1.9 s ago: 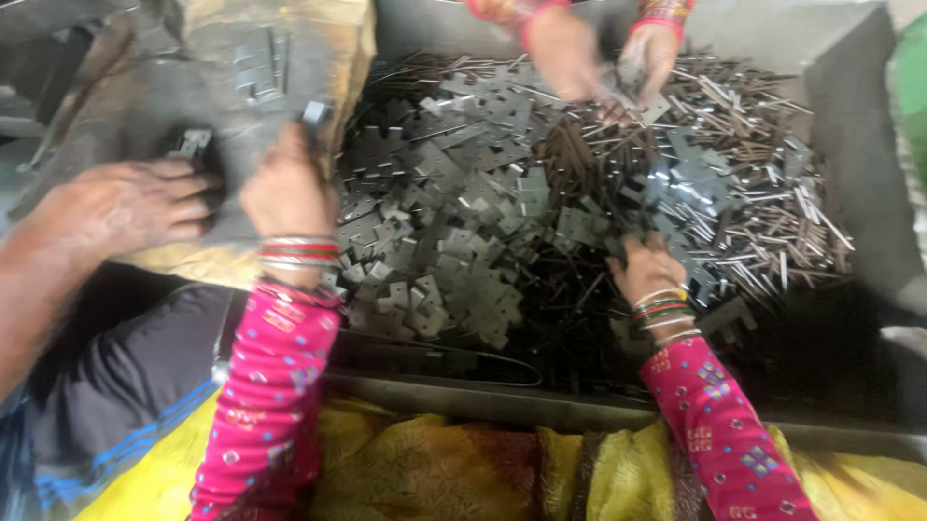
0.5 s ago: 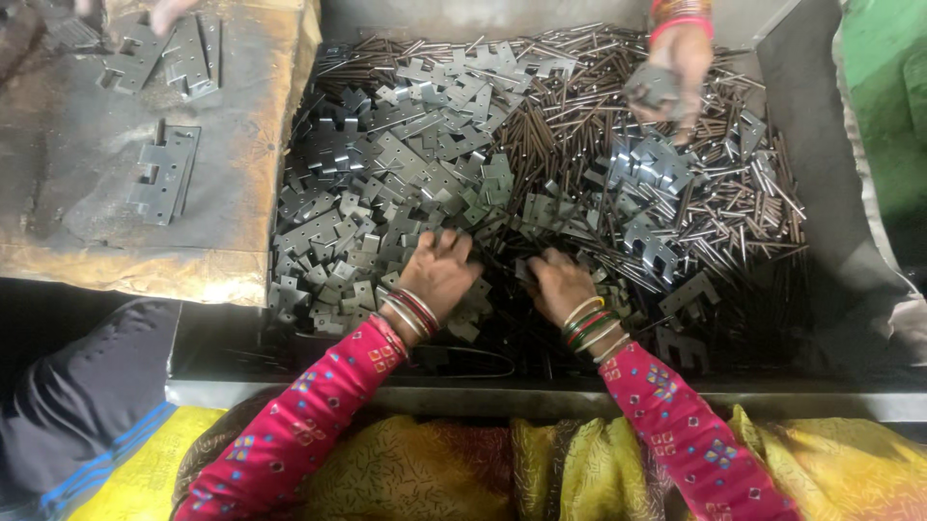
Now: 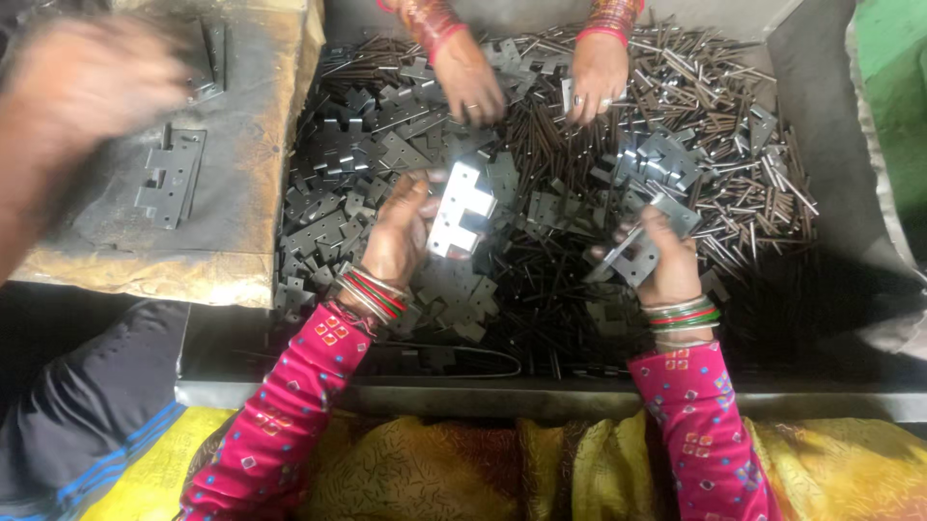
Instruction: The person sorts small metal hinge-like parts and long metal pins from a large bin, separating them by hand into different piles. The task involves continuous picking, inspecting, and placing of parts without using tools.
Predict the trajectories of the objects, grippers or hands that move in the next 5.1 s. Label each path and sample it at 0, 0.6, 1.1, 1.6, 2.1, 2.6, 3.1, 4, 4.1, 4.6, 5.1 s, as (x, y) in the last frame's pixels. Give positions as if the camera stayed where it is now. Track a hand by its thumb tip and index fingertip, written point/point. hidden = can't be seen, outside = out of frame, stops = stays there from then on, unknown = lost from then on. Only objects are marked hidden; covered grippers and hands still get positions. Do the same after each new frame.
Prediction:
steel hinge leaf: (461, 210) (479, 228) (167, 178) (167, 178) (167, 178) (167, 178) hidden hidden hidden hidden hidden
steel hinge leaf: hidden hidden hidden (655, 211) (628, 243) (563, 237) (543, 273) hidden hidden hidden hidden
steel hinge leaf: hidden hidden hidden hidden hidden (487, 236) (498, 242) (164, 181) stops
left hand: (436, 201)/(448, 192) (459, 256)/(456, 221) (105, 170)/(95, 152) (465, 280)/(472, 267) (482, 286)/(483, 281) (481, 232)/(467, 209) (511, 262)/(501, 234) (272, 172)/(239, 149) (354, 209)/(343, 196) (459, 278)/(461, 270) (452, 290)/(462, 268)
right hand: (643, 221)/(633, 219) (545, 258)/(553, 246) (625, 243)/(641, 226) (705, 214)/(707, 213) (660, 212)/(614, 216) (543, 250)/(552, 241) (564, 246)/(542, 249) (603, 283)/(601, 257) (604, 283)/(602, 258) (611, 286)/(600, 266) (601, 288)/(602, 280)

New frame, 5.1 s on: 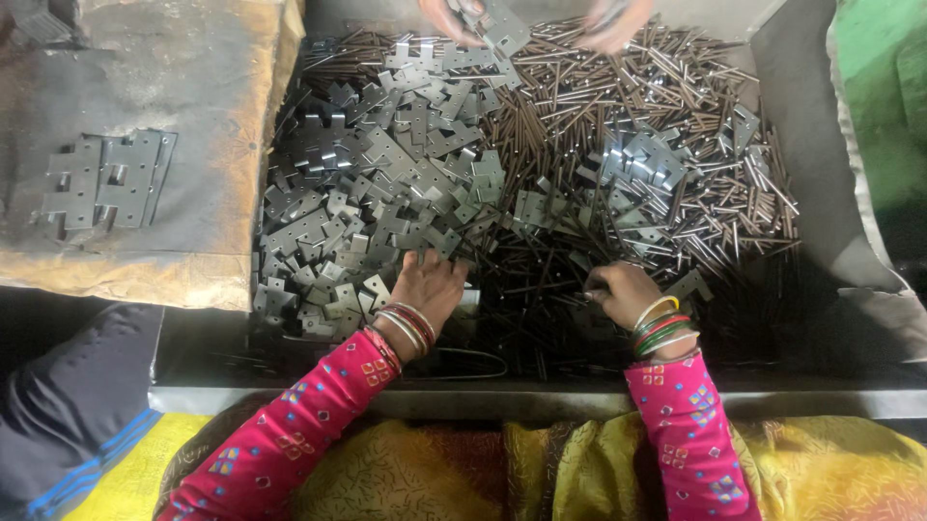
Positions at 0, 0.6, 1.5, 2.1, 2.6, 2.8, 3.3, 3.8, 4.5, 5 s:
steel hinge leaf: hidden (720, 272) (632, 251) hidden hidden hidden hidden hidden hidden hidden
steel hinge leaf: hidden hidden (463, 230) (445, 202) (160, 153) (137, 178) hidden hidden hidden hidden
steel hinge leaf: hidden hidden hidden hidden hidden hidden (593, 278) (677, 267) (589, 238) (627, 231)
left hand: (439, 295)/(448, 272) (440, 243)/(433, 227) (470, 238)/(469, 222) (417, 241)/(420, 206) (178, 167)/(132, 129) (350, 212)/(341, 190) (438, 280)/(437, 253) (456, 235)/(459, 233) (470, 248)/(469, 248) (471, 245)/(466, 239)
right hand: (589, 293)/(590, 284) (772, 233)/(723, 222) (615, 239)/(609, 230) (585, 281)/(593, 264) (590, 299)/(600, 283) (597, 304)/(601, 276) (603, 268)/(603, 261) (722, 231)/(673, 226) (574, 247)/(584, 241) (627, 212)/(623, 213)

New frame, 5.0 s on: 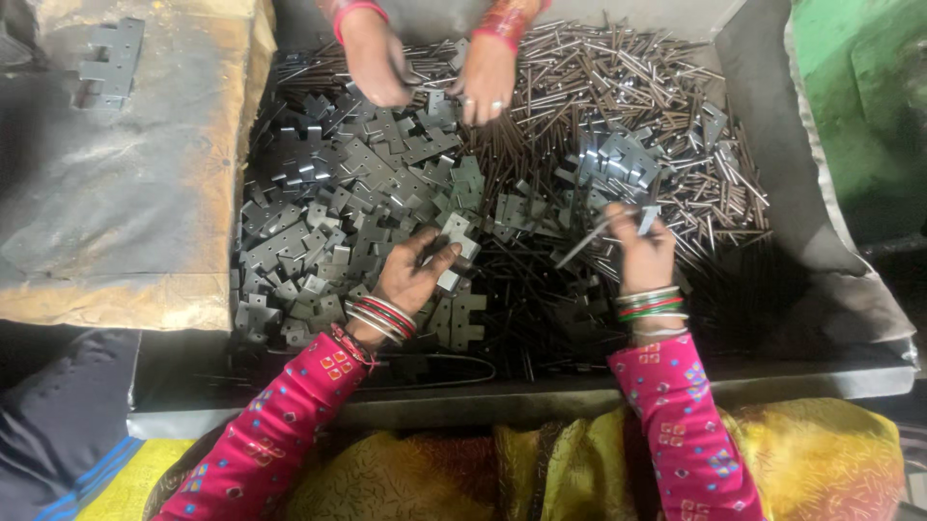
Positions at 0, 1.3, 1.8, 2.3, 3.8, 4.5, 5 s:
steel hinge leaf: (455, 246) (131, 151) (122, 194) (122, 194) hidden hidden hidden
steel hinge leaf: hidden (576, 300) (695, 276) (507, 255) hidden hidden hidden
steel hinge leaf: hidden hidden hidden (462, 265) (242, 117) (136, 184) (136, 184)
steel hinge leaf: hidden hidden hidden hidden hidden (581, 254) (623, 248)
left hand: (456, 251)/(451, 245) (157, 175)/(123, 145) (462, 295)/(465, 282) (453, 242)/(452, 242) (229, 185)/(216, 140) (423, 278)/(432, 258) (461, 282)/(455, 272)
right hand: (607, 213)/(604, 214) (579, 294)/(581, 284) (740, 233)/(683, 226) (516, 272)/(525, 255) (570, 301)/(566, 293) (617, 244)/(617, 237) (599, 258)/(591, 249)

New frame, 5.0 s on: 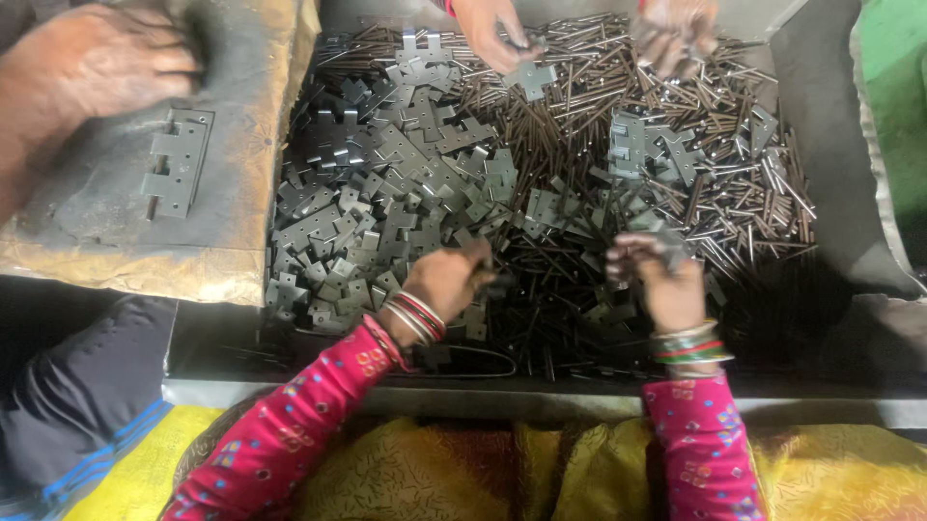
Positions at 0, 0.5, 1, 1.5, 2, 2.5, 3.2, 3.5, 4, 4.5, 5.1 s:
steel hinge leaf: (659, 249) (592, 272) (589, 286) (661, 277) hidden hidden hidden hidden hidden hidden hidden
steel hinge leaf: hidden (491, 223) (500, 251) (483, 211) (405, 187) (142, 128) (115, 186) stops
steel hinge leaf: hidden hidden hidden hidden hidden hidden (699, 285) (569, 289) (666, 271) hidden hidden
steel hinge leaf: hidden hidden hidden hidden hidden hidden hidden hidden (462, 211) (474, 212) (108, 99)
left hand: (488, 275)/(482, 265) (473, 247)/(463, 204) (486, 252)/(482, 246) (465, 227)/(466, 201) (383, 235)/(384, 201) (204, 153)/(162, 130) (464, 261)/(462, 239) (461, 258)/(463, 243) (460, 204)/(467, 198) (441, 251)/(441, 218) (130, 135)/(94, 111)
right hand: (633, 258)/(625, 249) (589, 296)/(605, 281) (599, 313)/(606, 296) (671, 249)/(651, 238) (547, 308)/(550, 284) (598, 319)/(595, 298) (720, 258)/(687, 236) (586, 304)/(589, 284) (676, 246)/(668, 238) (568, 317)/(579, 296) (612, 336)/(615, 317)

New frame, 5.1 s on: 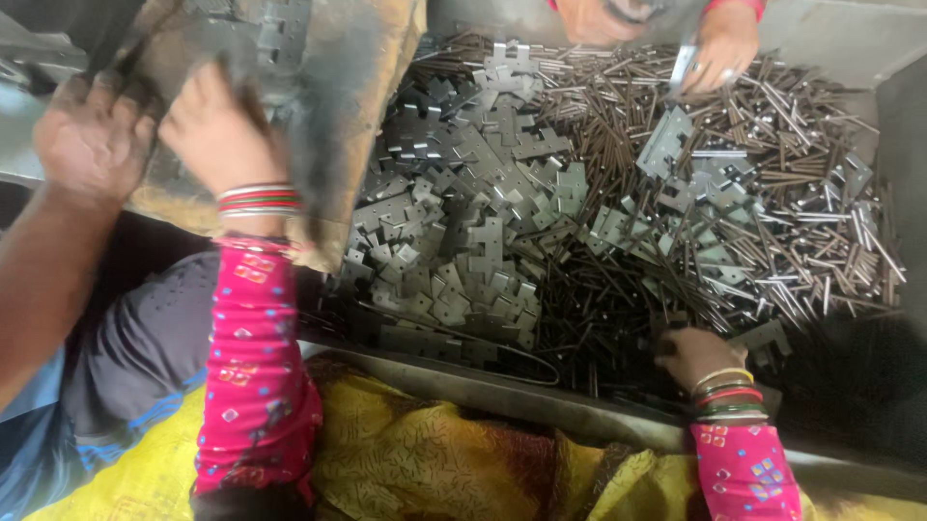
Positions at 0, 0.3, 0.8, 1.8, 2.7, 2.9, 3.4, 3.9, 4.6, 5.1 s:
steel hinge leaf: (239, 72) (256, 146) (256, 146) hidden hidden hidden hidden hidden hidden hidden
steel hinge leaf: (666, 330) (671, 321) (715, 293) (607, 301) hidden hidden hidden hidden hidden hidden
steel hinge leaf: hidden hidden (555, 269) (597, 299) (271, 140) stops
steel hinge leaf: hidden hidden hidden hidden hidden (675, 329) (627, 284) (687, 301) hidden hidden
steel hinge leaf: hidden hidden hidden hidden hidden hidden hidden (527, 207) (581, 283) (517, 167)
left hand: (255, 106)/(232, 81) (524, 278)/(523, 262) (552, 269)/(546, 255) (586, 315)/(590, 274) (443, 196)/(445, 174) (506, 260)/(520, 238) (502, 221)/(501, 215) (499, 224)/(516, 191) (568, 293)/(580, 259) (480, 208)/(489, 169)
right hand: (662, 365)/(667, 346) (691, 325)/(690, 315) (678, 306)/(676, 294) (620, 297)/(609, 279) (633, 337)/(649, 331) (702, 315)/(677, 295) (625, 302)/(639, 286) (699, 292)/(703, 287) (675, 316)/(702, 301) (746, 319)/(785, 325)

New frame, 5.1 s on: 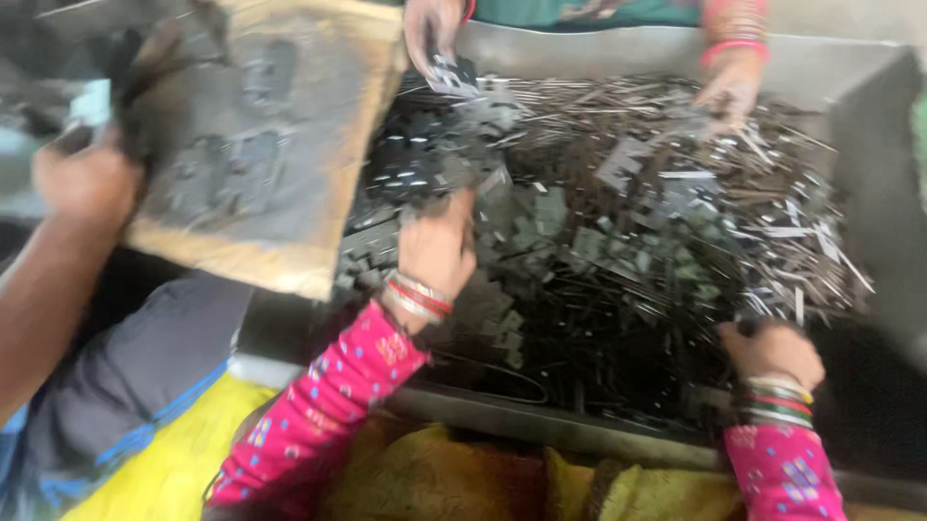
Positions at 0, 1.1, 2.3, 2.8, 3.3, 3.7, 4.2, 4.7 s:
steel hinge leaf: (490, 195) (225, 142) (225, 142) (225, 142) hidden hidden hidden hidden
steel hinge leaf: hidden (771, 313) (658, 285) (590, 315) hidden hidden hidden hidden
steel hinge leaf: hidden hidden (519, 229) (552, 307) (547, 299) (500, 214) (285, 121) (271, 142)
left hand: (457, 234)/(463, 198) (481, 294)/(477, 290) (504, 245)/(501, 214) (547, 330)/(551, 292) (532, 308)/(538, 281) (470, 237)/(477, 209) (303, 146)/(287, 112) (483, 288)/(486, 273)
right hand: (721, 334)/(759, 339) (826, 318)/(805, 315) (679, 273)/(671, 270) (575, 316)/(573, 292) (698, 388)/(703, 368) (709, 393)/(701, 370) (701, 395)/(706, 372) (749, 322)/(745, 319)

